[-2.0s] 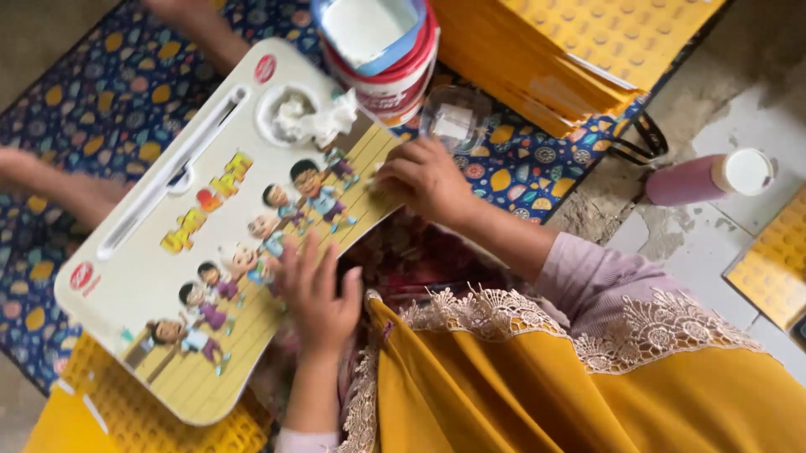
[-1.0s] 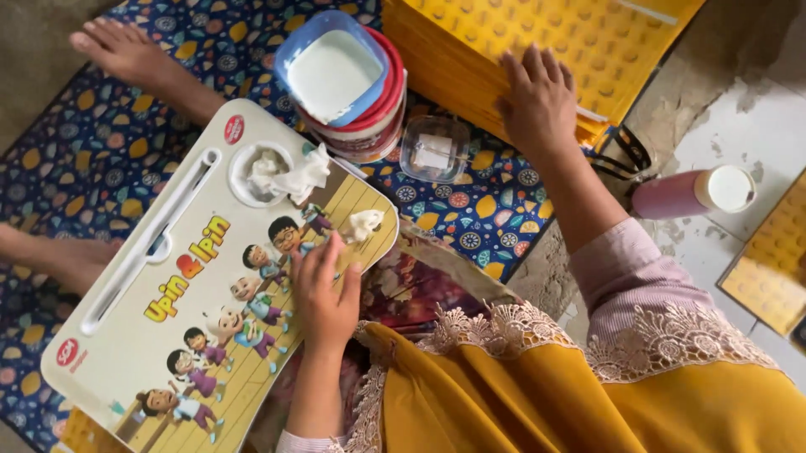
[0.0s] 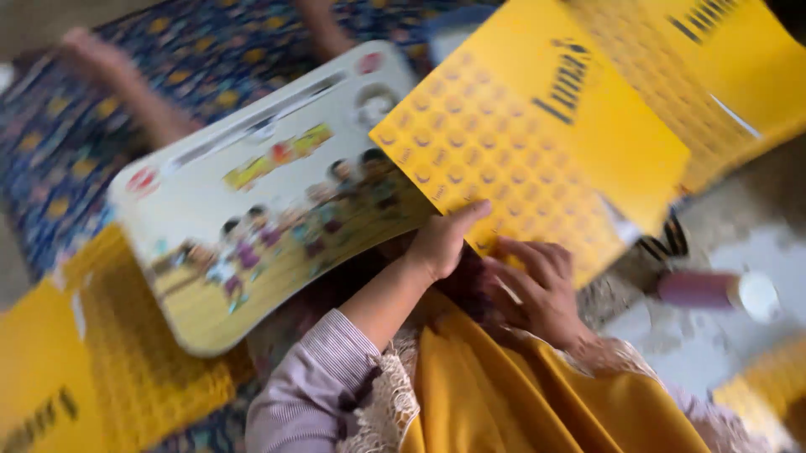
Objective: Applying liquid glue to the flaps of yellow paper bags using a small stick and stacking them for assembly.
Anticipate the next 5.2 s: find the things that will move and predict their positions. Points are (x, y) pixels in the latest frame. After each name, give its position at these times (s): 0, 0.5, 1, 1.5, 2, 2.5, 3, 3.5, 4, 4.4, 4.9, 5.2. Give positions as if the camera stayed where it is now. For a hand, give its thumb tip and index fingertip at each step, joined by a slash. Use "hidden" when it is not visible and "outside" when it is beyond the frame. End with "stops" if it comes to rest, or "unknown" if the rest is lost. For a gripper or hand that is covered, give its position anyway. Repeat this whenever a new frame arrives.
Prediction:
yellow Luna's paper bag: (535, 145) (206, 203) (218, 264) (241, 243) (227, 240) (259, 221) (235, 213) (238, 221) (234, 218) (236, 224) (235, 227) (233, 232)
small glue stick swab: hidden hidden hidden hidden hidden hidden hidden hidden (525, 59) (488, 43) (494, 47) (494, 40)
left hand: (492, 198)/(481, 203) (298, 273)/(293, 255) (285, 316)/(285, 296) (179, 268)/(153, 266) (124, 265)/(128, 257) (174, 296)/(159, 277) (150, 309)/(130, 289) stops
right hand: (492, 280)/(487, 260) (422, 317)/(414, 295) (397, 319)/(380, 295) (361, 321)/(336, 293) (363, 304)/(337, 285) (436, 229)/(429, 218) (525, 156)/(531, 146) (530, 163)/(523, 164) (553, 67)/(552, 67) (513, 38)/(511, 37) (518, 38)/(517, 37) (519, 36)/(520, 33)

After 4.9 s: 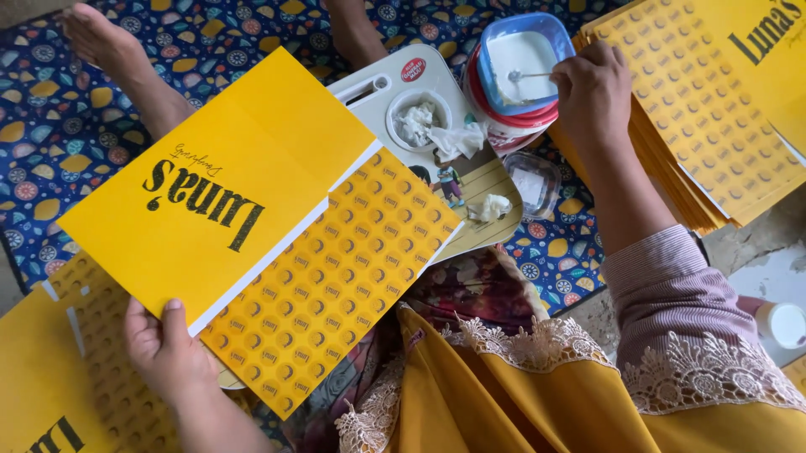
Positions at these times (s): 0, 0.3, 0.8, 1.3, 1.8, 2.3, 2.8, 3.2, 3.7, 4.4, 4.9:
yellow Luna's paper bag: (267, 233) (266, 236) (267, 236) (267, 236) (269, 245) (270, 250) (271, 250) (268, 249) (272, 241) stops
small glue stick swab: (533, 76) (534, 69) (532, 71) (538, 70) (526, 95) (521, 106) (521, 105) (523, 98) (523, 99) (518, 126) (520, 136)
left hand: (170, 310)/(150, 286) (172, 309)/(152, 288) (174, 309)/(154, 288) (173, 309)/(152, 289) (172, 318)/(153, 297) (173, 321)/(154, 301) (174, 320)/(157, 300) (176, 323)/(159, 303) (180, 314)/(161, 294) stops
right hand: (558, 69)/(556, 68) (560, 67)/(561, 64) (560, 68)/(561, 66) (568, 68)/(570, 64) (558, 96)/(556, 96) (547, 113)/(552, 110) (548, 113)/(552, 109) (548, 113)/(553, 110) (549, 114)/(551, 111) (544, 135)/(544, 128) (546, 139)/(545, 135)

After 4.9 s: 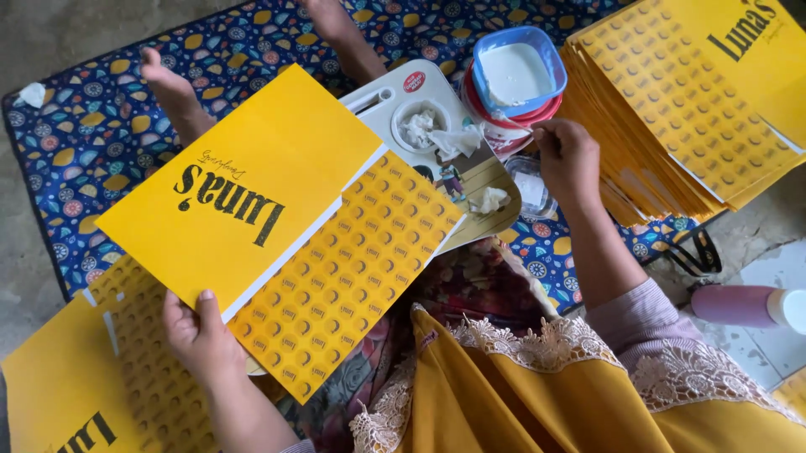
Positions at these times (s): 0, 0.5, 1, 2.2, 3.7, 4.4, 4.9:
yellow Luna's paper bag: (287, 233) (298, 218) (300, 214) (283, 222) (280, 227) (282, 222) (288, 218)
small glue stick swab: (514, 130) (496, 142) (380, 226) (303, 272) (305, 277) (314, 253) (311, 258)
left hand: (203, 296)/(184, 276) (197, 285)/(181, 266) (237, 286)/(214, 268) (261, 312)/(247, 289) stops
right hand: (538, 132)/(537, 129) (513, 150)/(510, 152) (395, 231)/(392, 231) (329, 260)/(327, 262) (330, 271)/(328, 272) (342, 247)/(336, 248) (338, 249)/(337, 251)

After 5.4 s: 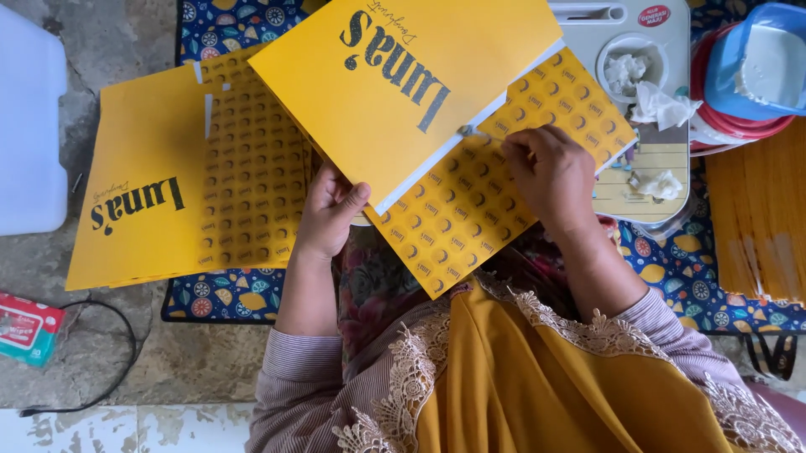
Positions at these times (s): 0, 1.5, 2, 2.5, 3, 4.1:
small glue stick swab: (482, 136) (515, 108) (509, 110) (426, 194) (449, 164) (458, 157)
right hand: (513, 144)/(511, 144) (548, 118)/(544, 120) (545, 123)/(536, 124) (461, 194)/(457, 196) (483, 169)/(478, 172) (491, 163)/(490, 165)

